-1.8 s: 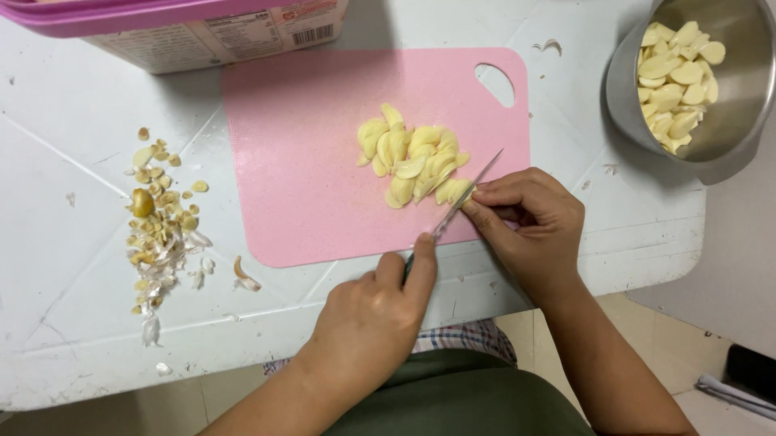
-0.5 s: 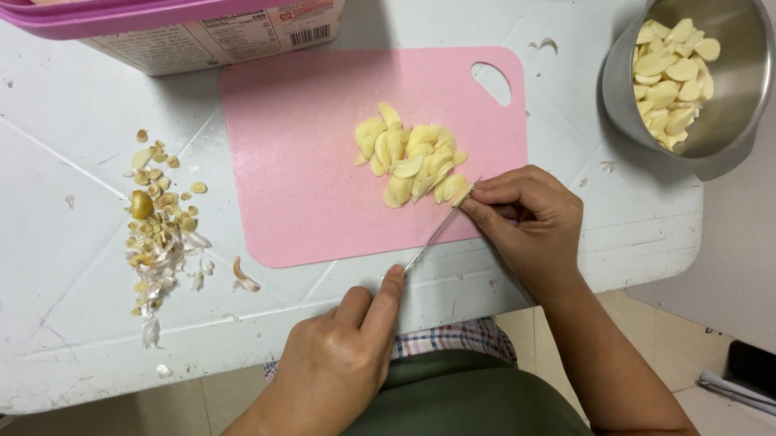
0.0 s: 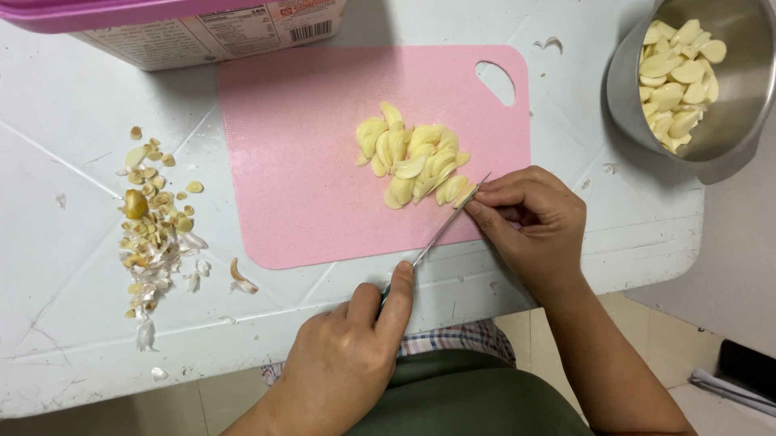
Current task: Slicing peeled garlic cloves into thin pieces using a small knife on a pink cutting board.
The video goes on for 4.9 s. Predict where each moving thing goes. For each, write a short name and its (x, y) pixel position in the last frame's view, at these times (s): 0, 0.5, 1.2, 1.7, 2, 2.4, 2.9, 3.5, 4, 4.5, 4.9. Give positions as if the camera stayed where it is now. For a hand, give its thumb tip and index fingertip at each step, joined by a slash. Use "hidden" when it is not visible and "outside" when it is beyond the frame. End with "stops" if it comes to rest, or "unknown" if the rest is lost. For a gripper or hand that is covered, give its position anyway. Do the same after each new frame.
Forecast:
small knife with green handle: (422, 256) (425, 249) (423, 250) (416, 250) (418, 262) (416, 262) (423, 254) (432, 238) (437, 234) (423, 244) (407, 250)
peeled garlic clove piece: (469, 196) (469, 195) (469, 195) (469, 197) (468, 198) (468, 196) (471, 196) (468, 195) (468, 198) (468, 202) (559, 168)
left hand: (368, 315)/(404, 265) (369, 310)/(408, 258) (366, 309)/(407, 258) (383, 303)/(398, 255) (382, 317)/(402, 266) (374, 320)/(400, 269) (365, 314)/(406, 262) (379, 303)/(416, 247) (390, 295)/(424, 243) (384, 300)/(404, 249) (393, 290)/(394, 256)
right hand: (467, 202)/(478, 200) (466, 203)/(478, 198) (467, 201)/(478, 197) (466, 203)/(477, 199) (466, 203)/(479, 199) (466, 202)/(477, 197) (466, 202)/(478, 200) (466, 203)/(477, 199) (464, 205)/(477, 200) (457, 214)/(475, 199) (543, 181)/(574, 160)

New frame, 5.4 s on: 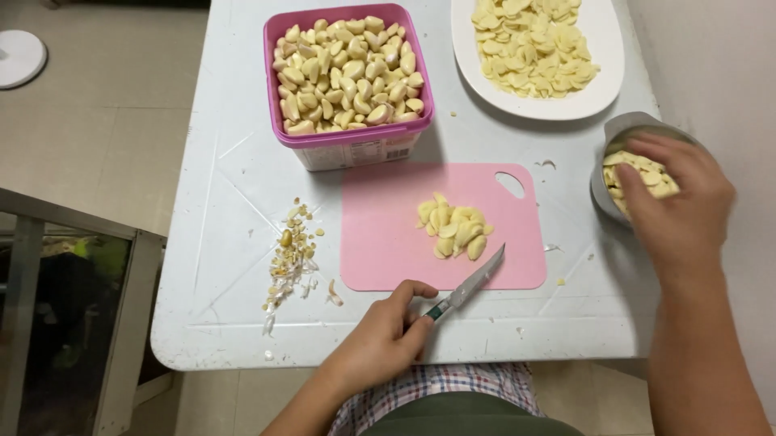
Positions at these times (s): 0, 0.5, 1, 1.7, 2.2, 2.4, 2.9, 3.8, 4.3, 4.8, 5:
small knife with green handle: (453, 298) (451, 274) (451, 270) (430, 258) (425, 258) (427, 257) (430, 255) (432, 254) (427, 258) (420, 256) (406, 257)
peeled garlic clove: hidden hidden hidden (431, 92) (431, 52) (422, 46) hidden hidden hidden hidden hidden
peeled garlic clove: hidden hidden hidden hidden hidden hidden hidden hidden (378, 46) (381, 71) (396, 87)
left hand: (428, 320)/(437, 298) (426, 311)/(430, 278) (426, 309)/(426, 267) (412, 300)/(413, 264) (409, 300)/(410, 264) (409, 299)/(412, 263) (411, 299)/(413, 264) (411, 298)/(412, 261) (409, 299)/(409, 262) (404, 296)/(408, 263) (396, 299)/(399, 269)
right hand: (623, 165)/(630, 146) (397, 43)/(395, 52) (384, 49)/(375, 15) (437, 104)/(439, 77) (431, 55)/(432, 44) (425, 45)/(424, 40) (396, 37)/(395, 49) (392, 57)/(397, 60) (384, 36)/(381, 46) (398, 74)/(381, 63) (408, 86)/(395, 77)

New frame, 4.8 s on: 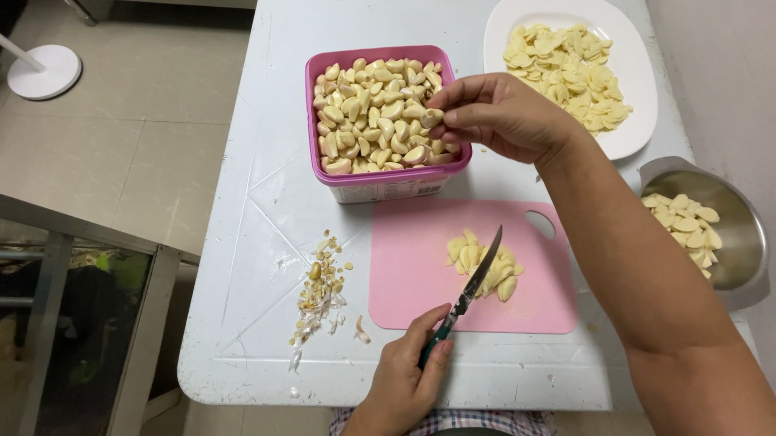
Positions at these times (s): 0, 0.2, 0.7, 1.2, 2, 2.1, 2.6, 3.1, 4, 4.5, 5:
small knife with green handle: (463, 302) (448, 301) (441, 302) (451, 330) (441, 336) (438, 334) (415, 331) (391, 354) (339, 328) (371, 348) (342, 328)
peeled garlic clove: (432, 117) (450, 136) (452, 264) (447, 293) (442, 300) (440, 301) (419, 309) (399, 311) (390, 316) (386, 310) (384, 314)
left hand: (447, 343)/(450, 307) (438, 346)/(440, 313) (428, 340)/(421, 317) (435, 362)/(430, 315) (422, 362)/(431, 321) (419, 361)/(427, 322) (395, 358)/(405, 322) (370, 383)/(368, 331) (323, 355)/(331, 312) (356, 373)/(363, 324) (328, 361)/(339, 316)
right hand: (449, 121)/(432, 109) (463, 137)/(449, 126) (456, 279)/(455, 251) (450, 304)/(443, 282) (443, 319)/(439, 285) (440, 320)/(438, 287) (422, 325)/(421, 297) (399, 322)/(393, 296) (399, 323)/(382, 295) (386, 333)/(384, 291) (392, 326)/(383, 287)

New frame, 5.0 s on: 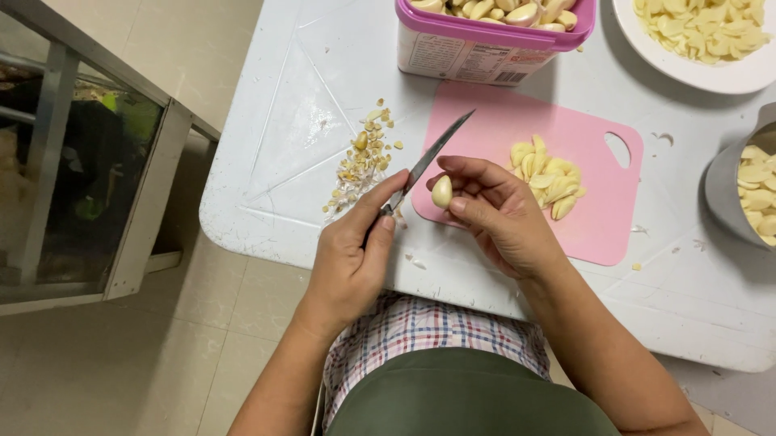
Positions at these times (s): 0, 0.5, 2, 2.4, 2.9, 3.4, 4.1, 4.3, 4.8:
small knife with green handle: (406, 185) (445, 214) (439, 204) (445, 215) (403, 183) (433, 211) (457, 221) (454, 218) (388, 188)
peeled garlic clove: (441, 191) (445, 193) (446, 206) (443, 197) (451, 193) (452, 191) (451, 201) (449, 199) (454, 206)
left hand: (383, 218)/(405, 171) (418, 241)/(445, 188) (408, 238)/(435, 195) (414, 244)/(438, 190) (376, 224)/(395, 173) (405, 248)/(421, 197) (422, 257)/(450, 210) (415, 253)/(446, 210) (366, 222)/(386, 174)
right hand: (450, 204)/(445, 163) (450, 212)/(445, 174) (449, 217)/(450, 163) (446, 220)/(452, 157) (458, 205)/(455, 163) (468, 200)/(450, 172) (457, 217)/(448, 182) (458, 214)/(448, 182) (471, 210)/(449, 183)

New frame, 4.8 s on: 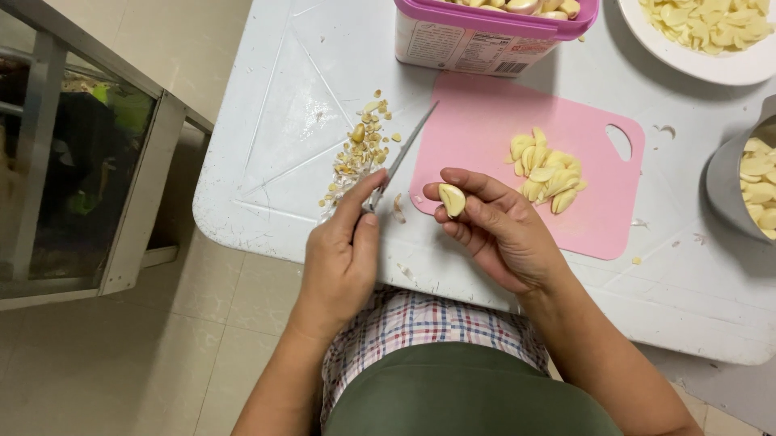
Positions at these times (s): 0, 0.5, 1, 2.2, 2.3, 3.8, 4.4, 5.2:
small knife with green handle: (384, 182) (373, 180) (491, 222) (414, 186) (424, 188) (535, 243) (534, 243) (538, 238)
peeled garlic clove: (452, 200) (473, 206) (478, 205) (500, 206) (511, 213) (583, 208) stops
left hand: (362, 217)/(383, 167) (357, 209)/(366, 175) (463, 252)/(479, 196) (397, 214)/(404, 209) (403, 213)/(412, 212) (480, 289)/(529, 248) (475, 291)/(530, 248) (484, 285)/(532, 241)
right hand: (470, 204)/(447, 176) (488, 210)/(467, 182) (478, 226)/(480, 187) (514, 213)/(498, 189) (522, 218)/(513, 199) (577, 215)/(594, 212) stops

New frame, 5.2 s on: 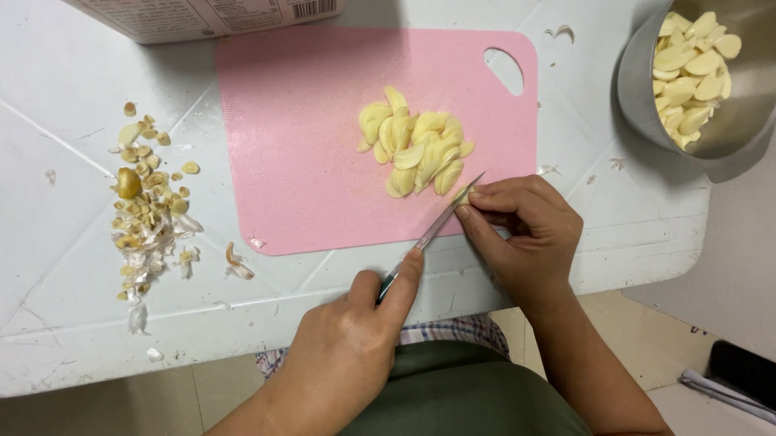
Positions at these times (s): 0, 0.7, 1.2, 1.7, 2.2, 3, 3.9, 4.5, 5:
left hand: (373, 320)/(414, 255) (374, 323)/(415, 256) (353, 337)/(408, 270) (359, 328)/(411, 262) (358, 328)/(407, 261) (374, 309)/(408, 243) (358, 327)/(410, 261) (367, 319)/(412, 254) (361, 316)/(409, 247)

